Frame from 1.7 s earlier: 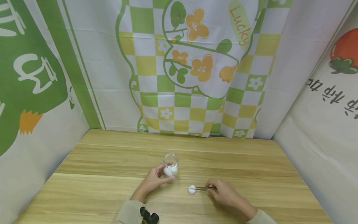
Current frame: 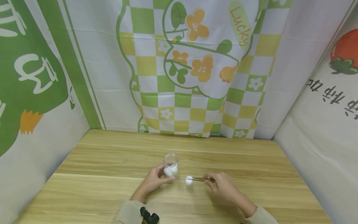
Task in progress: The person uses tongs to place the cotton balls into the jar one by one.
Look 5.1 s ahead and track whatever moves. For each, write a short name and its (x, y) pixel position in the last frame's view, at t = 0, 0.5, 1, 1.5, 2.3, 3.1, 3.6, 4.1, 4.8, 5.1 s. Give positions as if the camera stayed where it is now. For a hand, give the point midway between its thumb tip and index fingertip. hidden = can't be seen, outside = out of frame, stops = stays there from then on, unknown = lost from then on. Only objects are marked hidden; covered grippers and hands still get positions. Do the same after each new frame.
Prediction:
metal tongs: (205, 180) (204, 176) (201, 171) (200, 168) (196, 164) (192, 160) (190, 160) (190, 159) (192, 159) (195, 160)
white cotton ball: (189, 180) (187, 175) (185, 171) (183, 167) (178, 162) (174, 159) (173, 158) (170, 164) stops
right hand: (199, 178) (198, 174) (195, 171) (194, 168) (189, 163) (185, 160) (183, 159) (182, 159) (184, 159) (187, 159)

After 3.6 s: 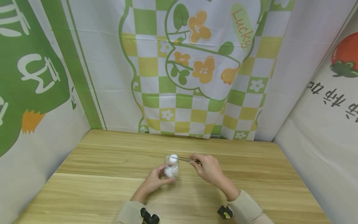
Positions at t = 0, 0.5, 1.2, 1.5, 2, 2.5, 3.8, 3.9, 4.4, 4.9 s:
metal tongs: (191, 161) (191, 160) (193, 160) (196, 161) (199, 162) (203, 165) (205, 168) (205, 169) (206, 171) (207, 172)
right hand: (184, 160) (183, 160) (185, 160) (188, 160) (192, 161) (197, 165) (199, 167) (199, 167) (199, 169) (198, 171)

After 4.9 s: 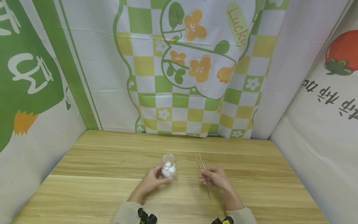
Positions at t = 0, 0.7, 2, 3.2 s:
metal tongs: (204, 171) (203, 175) (201, 181) (201, 180)

